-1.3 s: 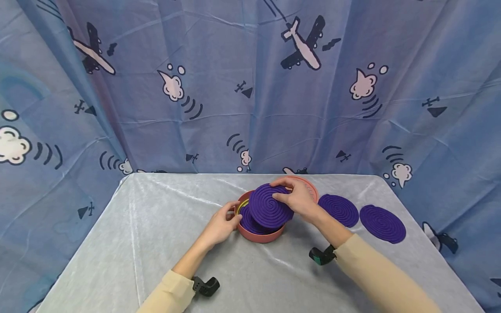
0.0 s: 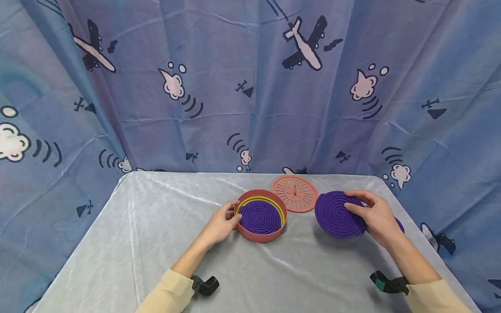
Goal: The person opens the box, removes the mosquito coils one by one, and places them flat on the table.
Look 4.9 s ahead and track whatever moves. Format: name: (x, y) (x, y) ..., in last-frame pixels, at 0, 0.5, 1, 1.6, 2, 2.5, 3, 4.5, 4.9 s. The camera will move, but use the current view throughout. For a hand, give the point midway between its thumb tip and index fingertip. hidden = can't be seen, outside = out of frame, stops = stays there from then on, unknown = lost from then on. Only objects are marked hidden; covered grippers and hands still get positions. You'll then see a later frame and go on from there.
purple spiral mosquito coil: (341, 215) (357, 228) (360, 242) (360, 248) stops
right hand: (350, 199) (365, 213) (366, 224) (366, 230) (366, 229) (347, 219) (319, 212) (289, 209) (290, 209)

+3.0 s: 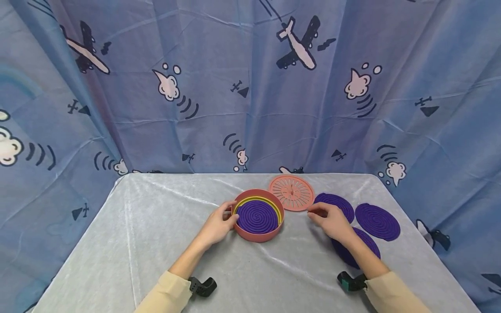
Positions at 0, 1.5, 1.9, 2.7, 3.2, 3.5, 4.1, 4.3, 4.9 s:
left hand: (246, 208) (246, 208) (246, 208) (253, 196) (268, 194) (270, 196) stops
right hand: (315, 210) (286, 208) stops

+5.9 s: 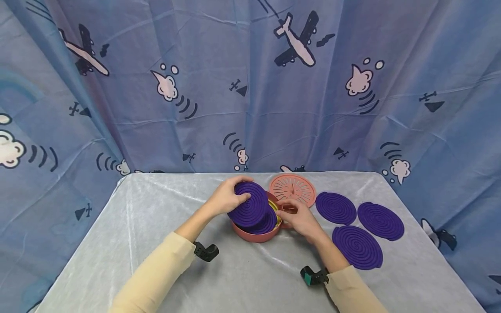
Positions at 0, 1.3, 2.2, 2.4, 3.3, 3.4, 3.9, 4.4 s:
purple spiral mosquito coil: (248, 204) (174, 206) (156, 212) stops
left hand: (260, 188) (180, 190) (158, 200) (158, 200) (194, 191) (199, 190) (228, 191) (252, 193)

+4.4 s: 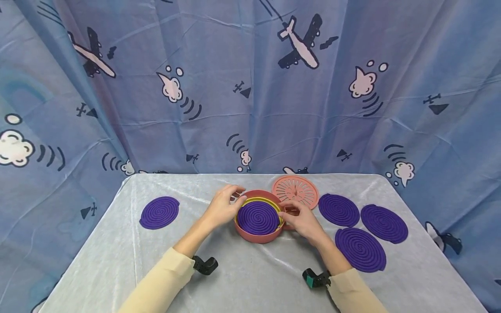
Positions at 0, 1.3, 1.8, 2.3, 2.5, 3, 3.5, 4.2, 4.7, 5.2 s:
purple spiral mosquito coil: (258, 218) (259, 218) (259, 217) (259, 216) (259, 216) (254, 206) (237, 200) (209, 201) (201, 208) (200, 212)
left hand: (255, 194) (272, 203) (270, 202) (272, 203) (272, 202) (266, 190) (247, 184) (217, 185) (207, 195) (205, 201)

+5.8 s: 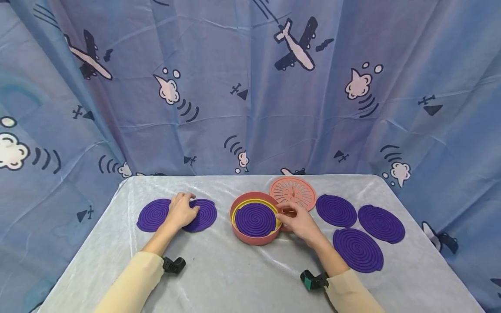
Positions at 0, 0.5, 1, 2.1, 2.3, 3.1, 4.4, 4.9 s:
left hand: (206, 200) (226, 192) (250, 190) (269, 202) (270, 204) (268, 202) (270, 208) (271, 208)

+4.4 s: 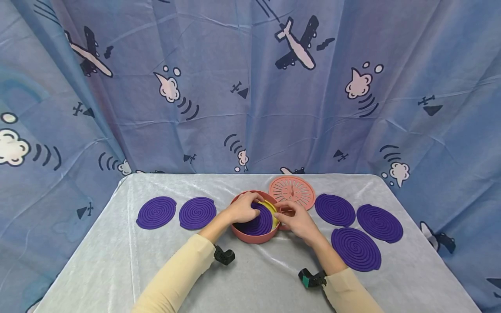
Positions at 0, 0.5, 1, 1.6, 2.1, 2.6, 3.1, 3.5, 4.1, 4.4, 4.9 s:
purple spiral mosquito coil: (253, 219) (253, 219) (253, 218) (253, 218) (254, 218) (254, 216) (255, 216) (250, 211) (232, 201) (215, 203) (184, 215)
left hand: (269, 206) (270, 207) (271, 205) (271, 206) (270, 205) (269, 204) (266, 202) (262, 193) (240, 183) (224, 185) (193, 198)

